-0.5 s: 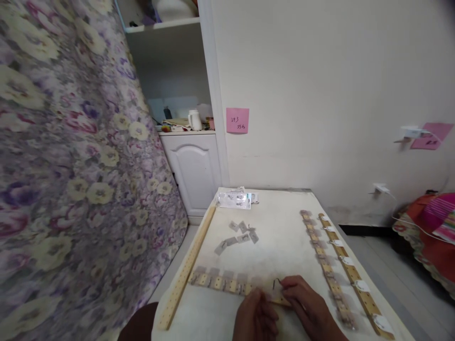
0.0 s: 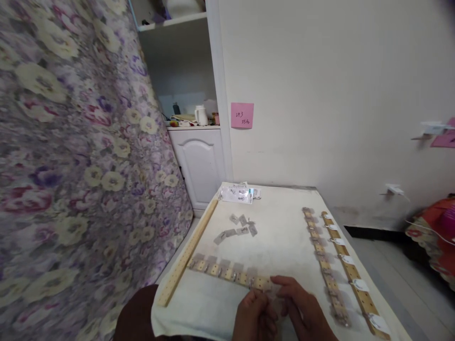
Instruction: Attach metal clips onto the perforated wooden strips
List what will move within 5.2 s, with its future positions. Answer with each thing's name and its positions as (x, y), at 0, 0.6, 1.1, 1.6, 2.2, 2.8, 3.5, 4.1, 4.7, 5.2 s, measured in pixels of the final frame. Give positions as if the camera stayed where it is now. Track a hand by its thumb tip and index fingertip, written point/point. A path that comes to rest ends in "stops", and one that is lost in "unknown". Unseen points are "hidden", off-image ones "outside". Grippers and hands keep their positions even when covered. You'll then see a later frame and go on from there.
clear adhesive pad with metal clip: (274, 296) (280, 306) (283, 297) (275, 296) (276, 306) (270, 286) stops
left hand: (268, 291)/(265, 304) (277, 299)/(272, 311) (280, 308)/(281, 324) (281, 309)/(280, 320) (273, 307)/(271, 320) (275, 296)/(276, 303) (275, 292)/(276, 303) (274, 290)/(276, 300) (276, 289)/(276, 300) (277, 293)/(277, 304)
right hand: (288, 300)/(278, 297) (282, 303)/(287, 306) (285, 291)/(289, 297) (281, 309)/(288, 311) (282, 309)/(283, 311) (275, 277)/(264, 272) (274, 283)/(265, 271) (275, 284)/(267, 274) (275, 285)/(269, 274) (274, 286)/(267, 267)

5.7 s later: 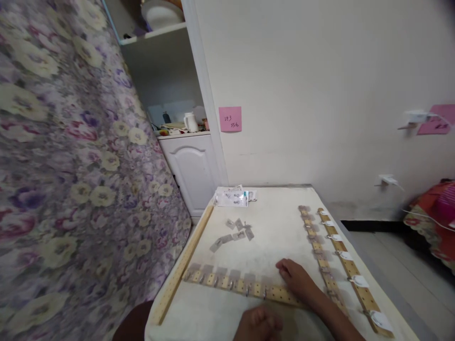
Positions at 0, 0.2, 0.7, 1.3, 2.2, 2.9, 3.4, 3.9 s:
clear adhesive pad with metal clip: (250, 234) (250, 234) (259, 237) (271, 242) (263, 255) (265, 251) stops
clear adhesive pad with metal clip: hidden hidden hidden hidden (255, 262) (251, 257) (252, 254) (250, 253)
left hand: (277, 312)/(277, 326) (249, 262)/(251, 267) (252, 234)/(253, 237) (265, 248)/(268, 252) (252, 262)/(254, 260) (242, 258)/(247, 258) (241, 253)/(247, 253) (241, 253)/(247, 250)
right hand: (283, 270)/(277, 269) (283, 272)/(277, 271) (283, 276)/(277, 271) (283, 272)/(277, 271) (288, 265)/(284, 264) (294, 261)/(289, 259) stops

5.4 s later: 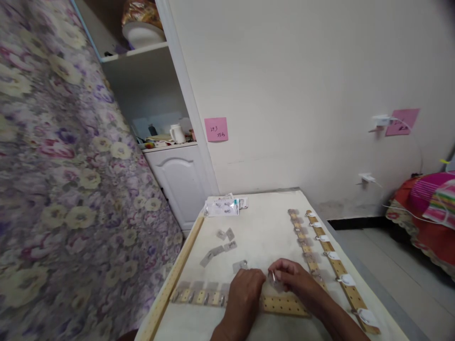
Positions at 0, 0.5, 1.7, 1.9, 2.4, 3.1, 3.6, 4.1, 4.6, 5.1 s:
clear adhesive pad with metal clip: (274, 278) (272, 280) (278, 306) stops
left hand: (262, 281)/(266, 286) (258, 279)/(263, 278) (285, 331)/(286, 333) (287, 320)/(286, 325) (285, 313)/(285, 322) (283, 317)/(285, 322) (284, 317)/(286, 321) (284, 315)/(285, 323) (285, 318)/(286, 320) (290, 336)/(292, 334)
right hand: (275, 274)/(272, 273) (277, 275)/(273, 275) (280, 295)/(280, 292) (281, 294)/(280, 292) (282, 293)/(282, 293) (283, 298)/(282, 295) (284, 297)/(283, 294) (283, 302)/(283, 295) (283, 305)/(282, 294) (282, 300)/(282, 291)

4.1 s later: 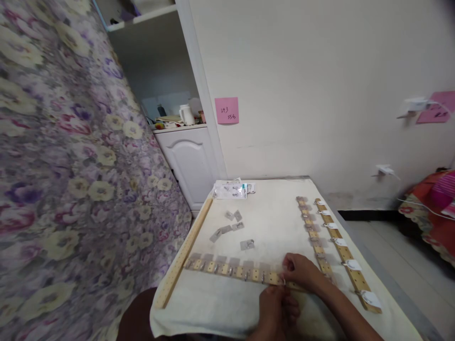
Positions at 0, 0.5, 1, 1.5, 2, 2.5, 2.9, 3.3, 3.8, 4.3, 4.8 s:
clear adhesive pad with metal clip: (247, 244) (247, 244) (247, 244) (247, 244) hidden hidden hidden (270, 246) (279, 248) (278, 249) (280, 253)
left hand: (287, 287)/(287, 293) (287, 290)/(289, 292) (292, 304)/(294, 303) (262, 251)/(265, 250) (250, 239)/(252, 239) (264, 246)/(267, 246) (266, 247)/(269, 250) (268, 246)/(271, 247) (273, 250)/(278, 251) (271, 247)/(272, 248) (278, 253)/(281, 257)
right hand: (285, 277)/(286, 271) (286, 279)/(284, 270) (285, 275)/(285, 267) (292, 254)/(291, 255) (292, 254)/(292, 255) (290, 256)/(290, 258) (290, 256)/(290, 258) (289, 253)/(287, 253) (283, 255)/(280, 251) (286, 255)/(282, 250) (284, 250)/(281, 251)

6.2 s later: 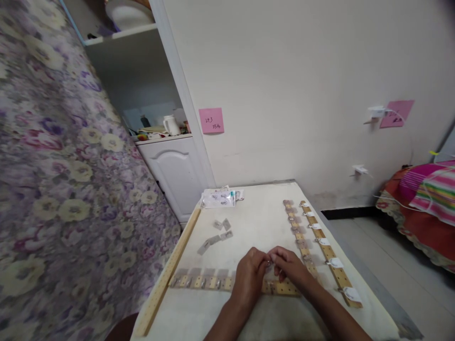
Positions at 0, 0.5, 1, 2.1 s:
clear adhesive pad with metal clip: (269, 262) (276, 267) (284, 271) (292, 288)
left hand: (267, 261)/(274, 265) (284, 273)/(295, 278) (268, 273)/(268, 272) (290, 295)/(297, 299)
right hand: (269, 255)/(270, 262) (273, 271)/(269, 265) (282, 261)/(283, 259) (296, 274)/(288, 272)

